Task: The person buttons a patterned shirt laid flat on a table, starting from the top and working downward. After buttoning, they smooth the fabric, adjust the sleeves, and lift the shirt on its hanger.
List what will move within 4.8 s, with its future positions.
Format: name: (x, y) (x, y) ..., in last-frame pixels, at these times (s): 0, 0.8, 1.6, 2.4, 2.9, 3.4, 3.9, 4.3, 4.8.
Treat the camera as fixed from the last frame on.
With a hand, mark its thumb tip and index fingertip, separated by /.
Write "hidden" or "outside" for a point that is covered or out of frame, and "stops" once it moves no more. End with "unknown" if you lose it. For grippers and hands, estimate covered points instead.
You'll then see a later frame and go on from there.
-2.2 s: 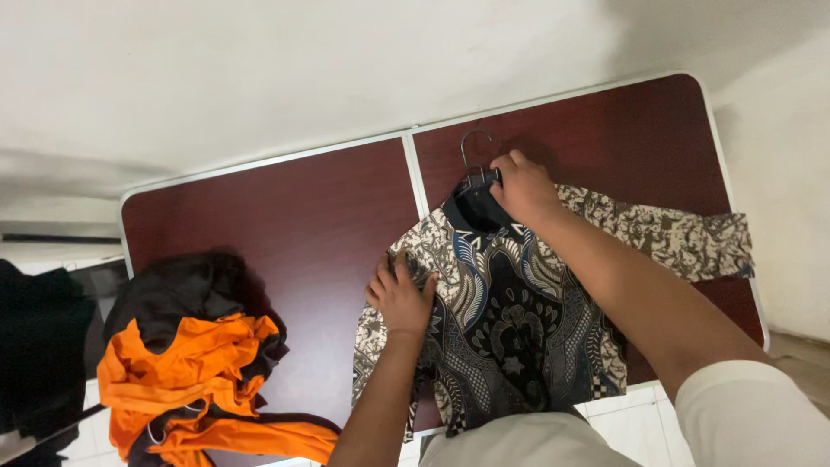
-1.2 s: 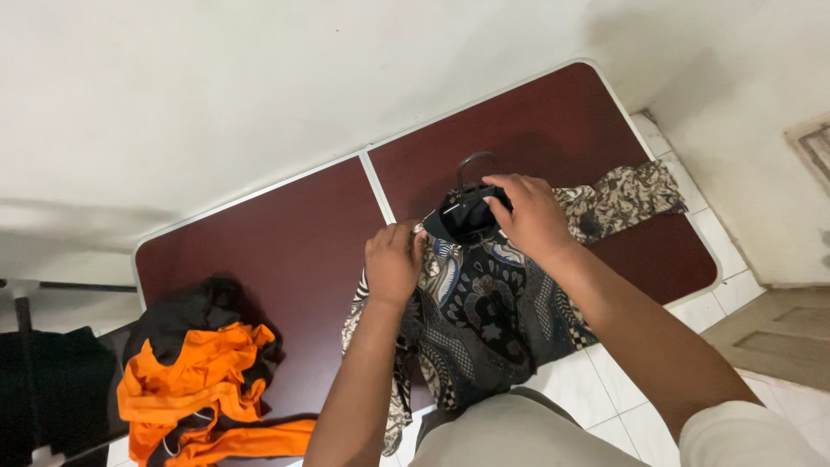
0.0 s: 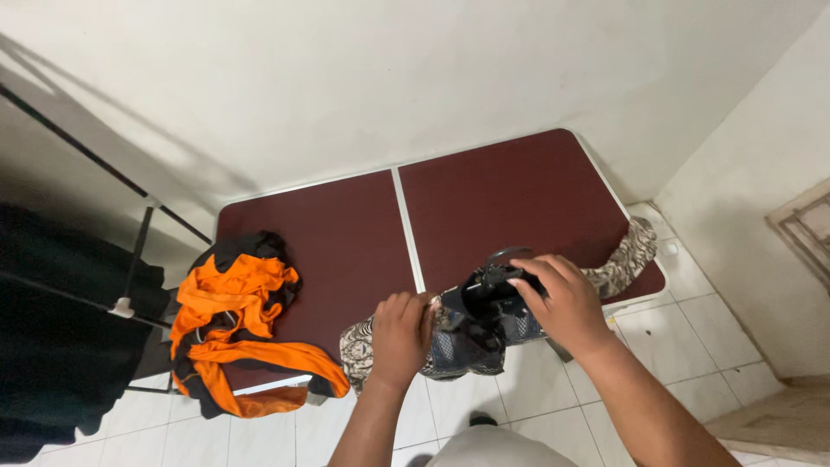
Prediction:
patterned batik shirt on a black hanger: (477, 324) outside outside (358, 451) (399, 464) (453, 427) (466, 418) (478, 423) (506, 429)
left hand: (435, 307)/(432, 298) outside outside outside (294, 436)/(283, 415) (309, 401)/(305, 385) (292, 425)/(292, 406) (267, 437)/(272, 425) (284, 441)/(288, 436)
right hand: (514, 284)/(516, 262) (341, 439)/(340, 415) outside (392, 419)/(397, 397) (442, 422)/(445, 396) (506, 413)/(516, 398) (511, 409)/(518, 393) (538, 412)/(547, 395) (591, 410)/(602, 400)

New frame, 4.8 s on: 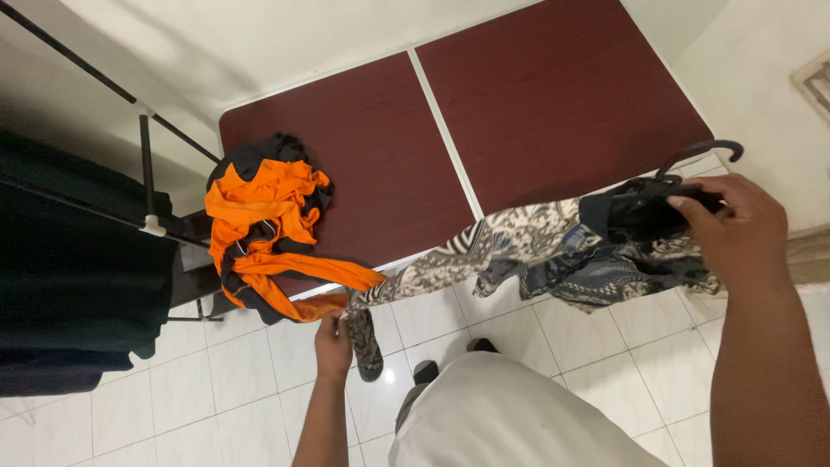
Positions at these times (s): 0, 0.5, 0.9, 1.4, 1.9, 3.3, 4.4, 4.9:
patterned batik shirt on a black hanger: (577, 252) (614, 239) (631, 242) (637, 247) (642, 245) (648, 242) (563, 250) (557, 246)
left hand: (345, 317)/(346, 314) (397, 338)/(387, 328) (360, 345)/(358, 343) (363, 359)/(366, 350) (366, 359)/(368, 355) (373, 355)/(366, 357) (367, 364)/(362, 363) (368, 368)/(367, 372)
right hand: (676, 203)/(687, 191) (728, 181)/(748, 173) (758, 200)/(767, 197) (781, 184)/(793, 175) (772, 194)/(780, 187) (797, 191)/(803, 182) (622, 188)/(635, 173) (608, 190)/(621, 173)

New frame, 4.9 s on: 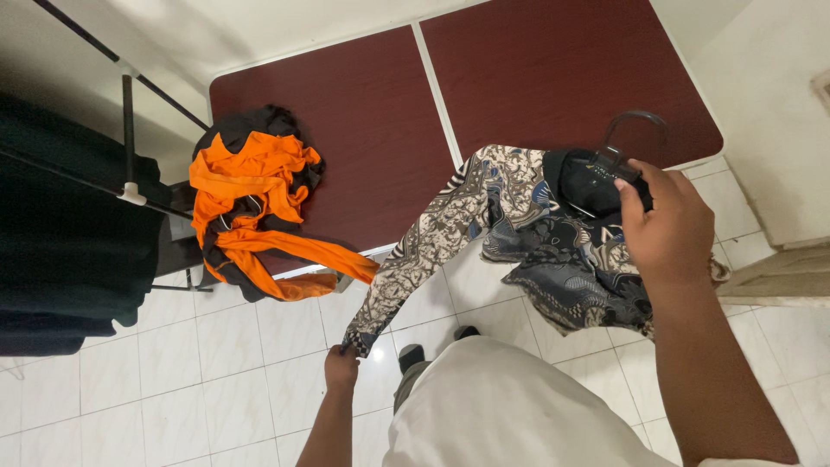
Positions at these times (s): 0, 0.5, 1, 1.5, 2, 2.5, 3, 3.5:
patterned batik shirt on a black hanger: (555, 236) (548, 241) (541, 272) (501, 280) (406, 348) (338, 449) outside outside
left hand: (353, 344)/(352, 348) (404, 303)/(371, 280) (458, 271)/(443, 238) (426, 323)/(412, 310) (392, 381)/(369, 363) (327, 451)/(311, 444) outside outside
right hand: (619, 184)/(633, 167) (599, 218)/(602, 192) (601, 244)/(602, 217) (551, 259)/(547, 242) (431, 330)/(419, 312) (342, 422)/(327, 411) outside/(246, 466) (206, 431)/(183, 423)

